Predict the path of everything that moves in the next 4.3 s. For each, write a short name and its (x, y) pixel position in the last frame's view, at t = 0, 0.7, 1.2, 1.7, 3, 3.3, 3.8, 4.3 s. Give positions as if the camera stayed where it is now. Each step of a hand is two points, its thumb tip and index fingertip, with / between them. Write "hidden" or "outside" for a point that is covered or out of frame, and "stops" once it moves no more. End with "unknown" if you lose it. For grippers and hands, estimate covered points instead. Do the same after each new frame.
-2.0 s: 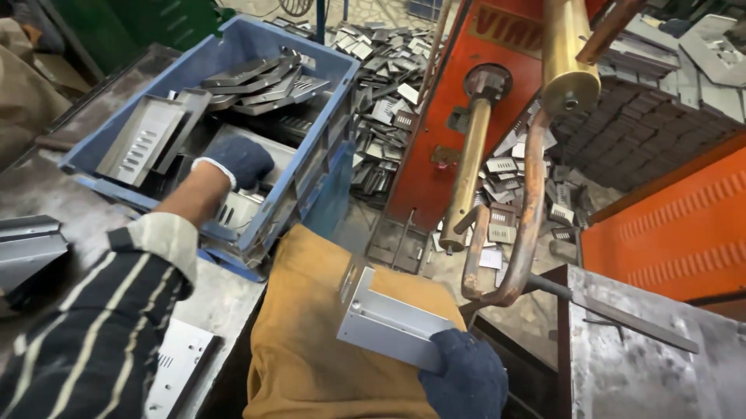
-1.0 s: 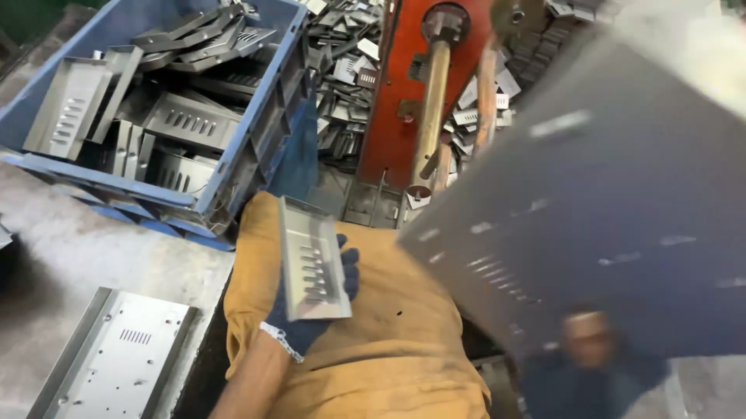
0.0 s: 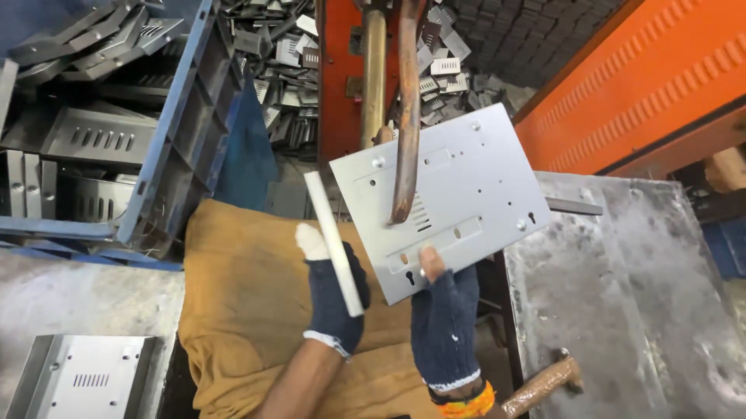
large perforated sheet-metal chassis: (441, 200) (443, 198) (443, 148) (439, 129) (446, 124) (448, 123) (450, 151) (437, 168)
small louvered metal panel: (335, 244) (349, 220) (358, 182) (353, 152) (355, 143) (357, 150) (377, 212) (404, 250)
left hand: (301, 233)/(340, 258) (329, 219)/(374, 209) (404, 257)/(343, 160) (402, 234)/(338, 144) (383, 180)/(347, 137) (383, 187)/(347, 139) (334, 181)/(328, 152) (344, 217)/(358, 180)
right hand: (435, 251)/(440, 225) (433, 255)/(443, 225) (443, 201)/(446, 178) (430, 192)/(435, 169) (433, 188)/(440, 167) (436, 181)/(441, 167) (457, 206)/(467, 168) (476, 193)/(463, 175)

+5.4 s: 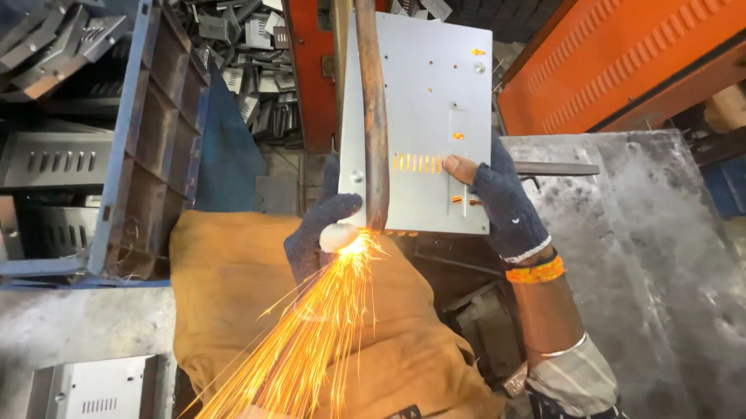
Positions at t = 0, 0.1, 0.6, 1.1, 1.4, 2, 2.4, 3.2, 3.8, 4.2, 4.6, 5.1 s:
large perforated sheet-metal chassis: (417, 122) (419, 113) (400, 95) (390, 105) (378, 109) (336, 122) (403, 130) (435, 171) (457, 164) (455, 163) (453, 158) (442, 180)
small louvered metal panel: (414, 234) (416, 229) (428, 203) (404, 210) (380, 219) (332, 228) (394, 225) (365, 202) (352, 188) (351, 187) (346, 183) (338, 212)
left hand: (345, 219)/(353, 198) (344, 221)/(351, 200) (368, 232)/(353, 183) (359, 219)/(320, 169) (330, 224)/(304, 183) (275, 219)/(259, 193) (347, 219)/(317, 193) (366, 195)/(328, 131) (376, 229)/(338, 138) (377, 227)/(342, 142) (322, 157)/(336, 131) (325, 203)/(326, 165)
right hand: (454, 159)/(453, 116) (457, 151)/(451, 114) (452, 117)/(434, 101) (440, 125)/(426, 107) (425, 134)/(417, 103) (398, 145)/(395, 114) (450, 153)/(431, 141) (399, 154)/(410, 162) (392, 163)/(416, 180) (388, 168)/(414, 183) (392, 167)/(406, 175) (389, 194)/(403, 198)

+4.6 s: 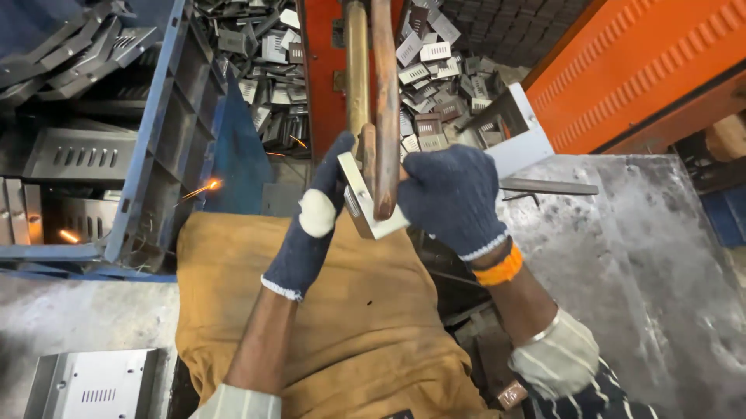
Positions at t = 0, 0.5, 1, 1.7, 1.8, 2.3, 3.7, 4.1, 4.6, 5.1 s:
large perforated sheet-metal chassis: (460, 175) (451, 206) (373, 290) (292, 152) (290, 151) (287, 145) (517, 275) (626, 252) (593, 241) (593, 241)
small louvered metal panel: (356, 196) (347, 222) (362, 291) (401, 190) (402, 190) (401, 192) (575, 321) (544, 241) (554, 255) (554, 255)
large perforated sheet-metal chassis: (96, 390) (96, 390) (96, 390) (96, 390) (96, 390) (96, 390) hidden hidden outside (96, 411)
left hand: (333, 169)/(347, 146) (335, 213)/(337, 177) (271, 296)/(277, 287) (345, 173)/(317, 171) (346, 173)/(320, 171) (352, 177)/(320, 173) (541, 342)/(544, 308) (443, 295)/(446, 275) outside (131, 417)/(106, 407)
right hand: (400, 181)/(415, 189) (397, 206)/(410, 211) (448, 253)/(433, 239) (382, 224)/(403, 153) (381, 225)/(403, 153) (384, 221)/(398, 161) (592, 271)/(585, 284) (557, 254)/(568, 242) (365, 276)/(359, 269) (208, 388)/(150, 378)

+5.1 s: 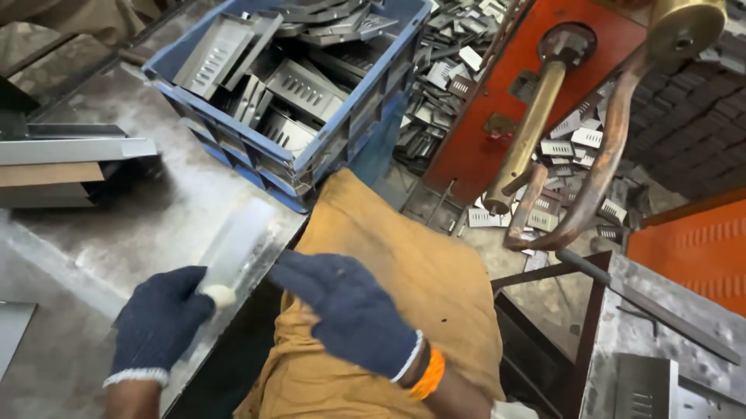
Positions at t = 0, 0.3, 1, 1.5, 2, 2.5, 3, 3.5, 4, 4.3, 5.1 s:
large perforated sheet-metal chassis: (227, 274) (349, 233) (442, 230) (491, 271) (507, 280) (562, 305) (689, 311) outside outside (735, 291) (703, 276)
small louvered metal panel: (305, 90) (305, 90) (318, 87) (308, 81) (341, 34) (406, 235) (422, 235) (424, 222) (423, 225) (434, 229) (435, 228)
left hand: (220, 294)/(207, 275) (294, 261)/(301, 223) (307, 114)/(314, 108) (309, 114)/(310, 111) (320, 73)/(316, 61) (415, 225)/(439, 238) (426, 222)/(452, 237) (430, 208)/(457, 221) (438, 222)/(462, 227) (438, 225)/(458, 230) (425, 219)/(470, 236)
right hand: (306, 309)/(280, 274) (351, 289)/(347, 260) (458, 310)/(475, 284) (503, 348)/(521, 313) (510, 347)/(524, 324) (553, 358)/(568, 340) (639, 363)/(664, 350) (679, 320)/(669, 284) (658, 311)/(638, 277) (651, 313)/(628, 282) (571, 314)/(585, 291)

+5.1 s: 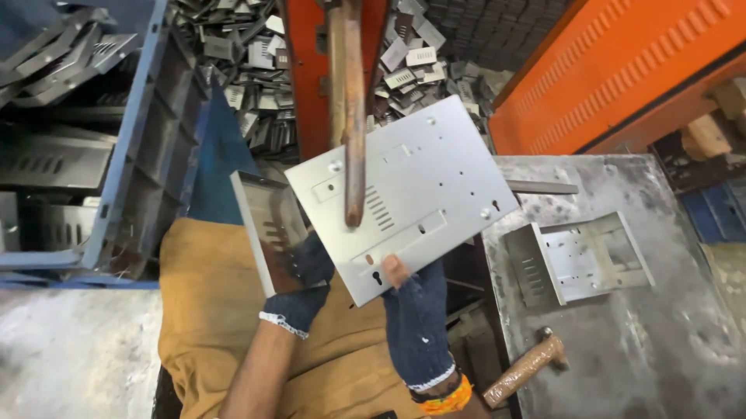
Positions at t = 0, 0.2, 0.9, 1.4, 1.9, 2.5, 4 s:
large perforated sheet-metal chassis: (402, 198) (400, 201) (404, 204) (401, 212) (393, 192) (388, 143) (400, 187)
small louvered metal panel: (277, 235) (283, 252) (297, 255) (313, 247) (310, 243) (303, 174) (366, 275)
left hand: (263, 232)/(314, 222) (273, 247)/(313, 239) (283, 247)/(313, 237) (282, 230)/(317, 223) (338, 262)/(288, 210) (340, 207)/(287, 151) (273, 237)/(283, 211)
right hand: (393, 259)/(407, 224) (389, 263)/(405, 226) (395, 267)/(410, 234) (389, 269)/(404, 234) (399, 253)/(405, 219) (383, 199)/(385, 177) (450, 226)/(432, 198)

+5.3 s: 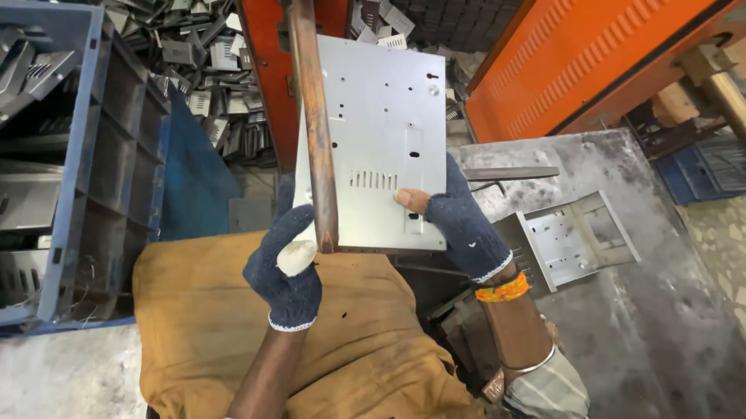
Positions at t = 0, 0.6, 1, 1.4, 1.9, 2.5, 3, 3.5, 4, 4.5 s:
large perforated sheet-metal chassis: (373, 145) (379, 138) (377, 137) (377, 136) (375, 137) (335, 119) (331, 131) (299, 135) (274, 147) (367, 159)
small louvered metal panel: (373, 250) (380, 247) hidden hidden hidden (377, 222) (342, 233) (310, 243) (280, 253) (341, 252)
left hand: (308, 237)/(303, 215) (308, 240)/(315, 204) (300, 235)/(301, 213) (293, 233)/(302, 216) (311, 253)/(308, 229) (342, 244)/(312, 218) (329, 252)/(279, 209) (264, 258)/(231, 220) (235, 255)/(207, 222) (308, 242)/(271, 214)
right hand: (403, 196)/(409, 149) (416, 189)/(415, 149) (407, 192)/(415, 145) (405, 195)/(412, 146) (407, 189)/(404, 137) (393, 139)/(379, 109) (389, 150)/(376, 120) (355, 170)/(347, 137) (338, 172)/(338, 149) (406, 191)/(392, 174)

